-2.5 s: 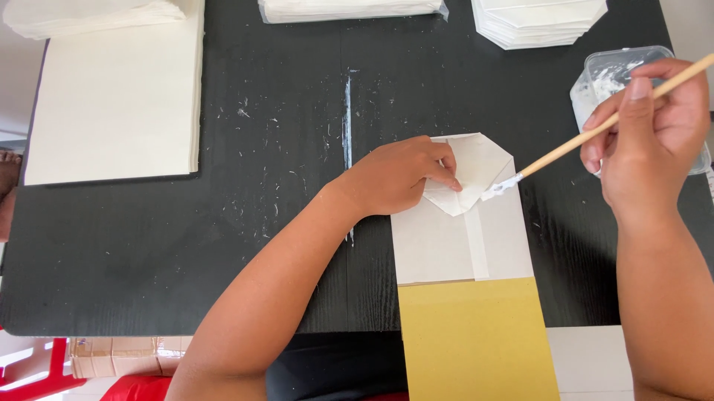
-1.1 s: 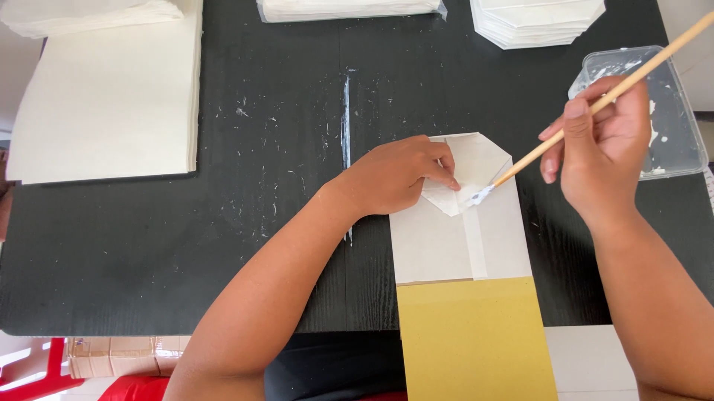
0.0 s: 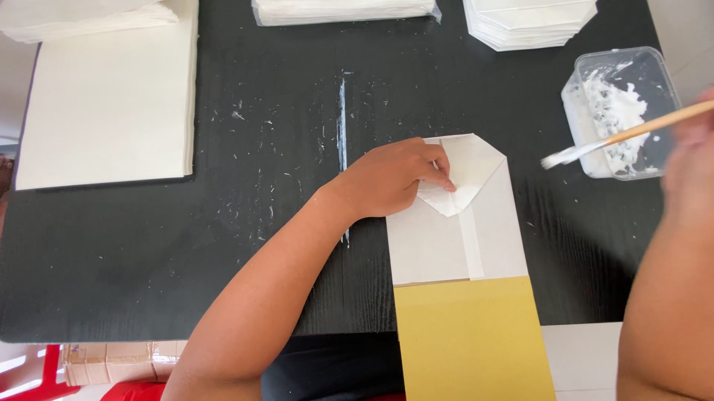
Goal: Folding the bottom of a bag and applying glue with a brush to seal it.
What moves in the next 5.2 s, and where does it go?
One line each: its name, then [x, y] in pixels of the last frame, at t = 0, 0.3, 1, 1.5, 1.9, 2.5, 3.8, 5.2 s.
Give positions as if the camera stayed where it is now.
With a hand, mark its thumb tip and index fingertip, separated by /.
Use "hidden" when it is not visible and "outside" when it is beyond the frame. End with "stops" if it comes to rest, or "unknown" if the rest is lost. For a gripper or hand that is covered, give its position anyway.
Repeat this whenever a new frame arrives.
wooden glue brush: [658, 123] [657, 108] [652, 62] stops
left hand: [408, 170]/[452, 194] [405, 172]/[453, 195] [429, 221]/[450, 182] [425, 214]/[450, 178] [418, 198]/[447, 159] [414, 197]/[437, 167] [429, 191]/[434, 173] [415, 215]/[397, 212]

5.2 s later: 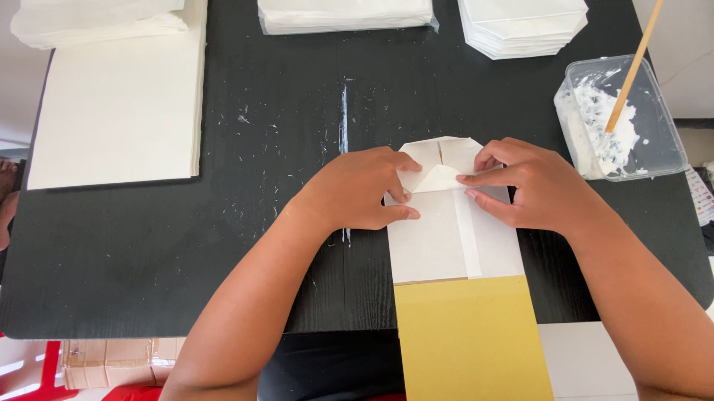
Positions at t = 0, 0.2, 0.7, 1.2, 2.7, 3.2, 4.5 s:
white and yellow paper bag: [459, 274] [459, 274] [461, 273] [449, 264] stops
left hand: [416, 211]/[398, 210] [419, 213]/[412, 187] [427, 223]/[441, 166] [406, 170]/[441, 154] [430, 203]/[445, 154] [432, 199]/[442, 149] [427, 186]/[441, 154]
right hand: [472, 193]/[459, 184] [473, 193]/[459, 184] [475, 193]/[462, 182] [482, 193]/[463, 173] [461, 188]/[455, 169] [458, 193]/[451, 167] [685, 59]/[674, 33]

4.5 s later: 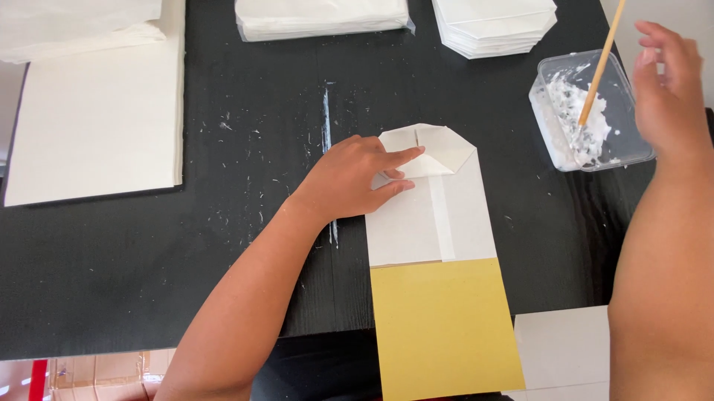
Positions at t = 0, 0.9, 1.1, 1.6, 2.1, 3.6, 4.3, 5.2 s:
wooden glue brush: [602, 61] [689, 60] [702, 62] [703, 60] [699, 70] [695, 73] [682, 85] [696, 84]
left hand: [409, 185]/[421, 153] [407, 174]/[434, 163] [406, 179]/[432, 161] [407, 182]/[431, 164] [409, 183]/[429, 163] [398, 174]/[426, 167] [400, 179]/[430, 170] [394, 180]/[423, 180]
right hand: [644, 53]/[634, 29] outside outside outside outside outside outside/[713, 68] outside

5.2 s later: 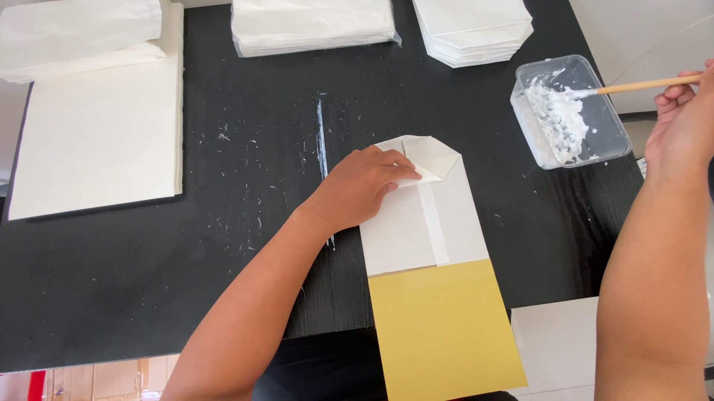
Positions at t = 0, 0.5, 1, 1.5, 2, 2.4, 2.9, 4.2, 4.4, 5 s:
wooden glue brush: [664, 82] [652, 84] [630, 66] [464, 100] [461, 113] [469, 108] [467, 112] [471, 102] [462, 104] [482, 99]
left hand: [389, 181]/[416, 180] [435, 198]/[433, 151] [446, 210]/[432, 151] [445, 211]/[430, 149] [445, 209]/[429, 154] stops
right hand: [711, 70]/[706, 63] [690, 79]/[679, 73] [646, 69]/[631, 69] [473, 82]/[481, 80] [465, 97]/[478, 91] [475, 92]/[488, 88] [470, 94]/[481, 91] [478, 83]/[487, 79] [461, 89]/[471, 84] [484, 84]/[491, 77]

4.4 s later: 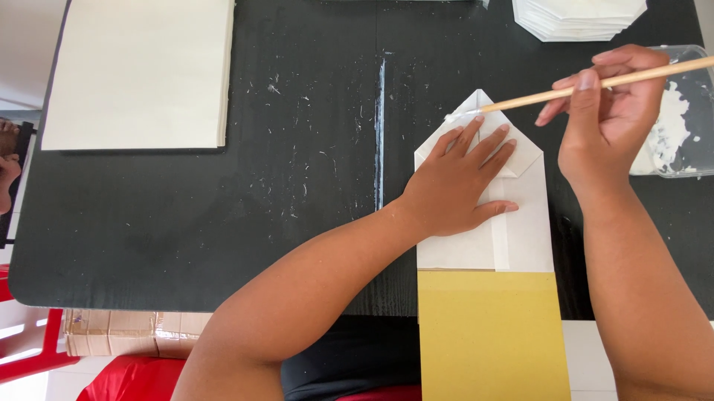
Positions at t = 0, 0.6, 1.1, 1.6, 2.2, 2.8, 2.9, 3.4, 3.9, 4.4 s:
wooden glue brush: [582, 88] [610, 85] [618, 89] [617, 88] [626, 93] [623, 89] [633, 87] [621, 87] [630, 87] [627, 93]
left hand: [515, 207]/[510, 144] [514, 207]/[510, 144] [488, 156]/[498, 132] [504, 175]/[499, 133] [499, 161]/[497, 133] [497, 156]/[494, 133] [500, 162]/[493, 134] [510, 187]/[495, 132] [501, 167]/[493, 134] [480, 151]/[488, 130]
right hand: [587, 69]/[602, 64] [619, 66]/[633, 59] [632, 69]/[651, 54] [612, 74]/[627, 61] [631, 75]/[645, 66] [608, 75]/[622, 67] [628, 69]/[640, 64] [601, 73]/[614, 67] [633, 71]/[648, 64] [618, 80]/[634, 68]

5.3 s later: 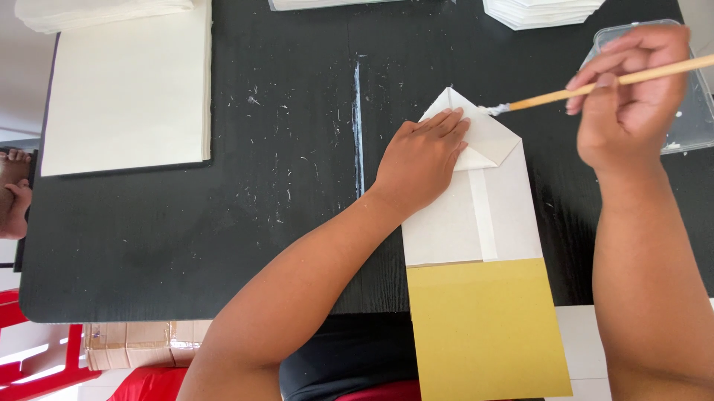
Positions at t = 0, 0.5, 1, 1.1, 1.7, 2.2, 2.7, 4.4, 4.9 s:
wooden glue brush: [608, 84] [625, 79] [592, 69] [577, 73] [553, 64] [544, 58] [546, 61] [630, 77] [657, 40]
left hand: [459, 144]/[465, 122] [460, 144]/[468, 120] [466, 151]/[460, 153] [488, 165]/[461, 159] [492, 183]/[461, 160] [492, 186]/[463, 159] [453, 151]/[463, 142] [459, 150]/[461, 129] [461, 149]/[460, 132]
right hand: [606, 67]/[619, 50] [637, 60]/[646, 44] [621, 47]/[631, 38] [600, 56]/[611, 43] [577, 45]/[581, 44] [569, 41]/[572, 43] [590, 36]/[595, 34] [680, 44]/[661, 45] unknown

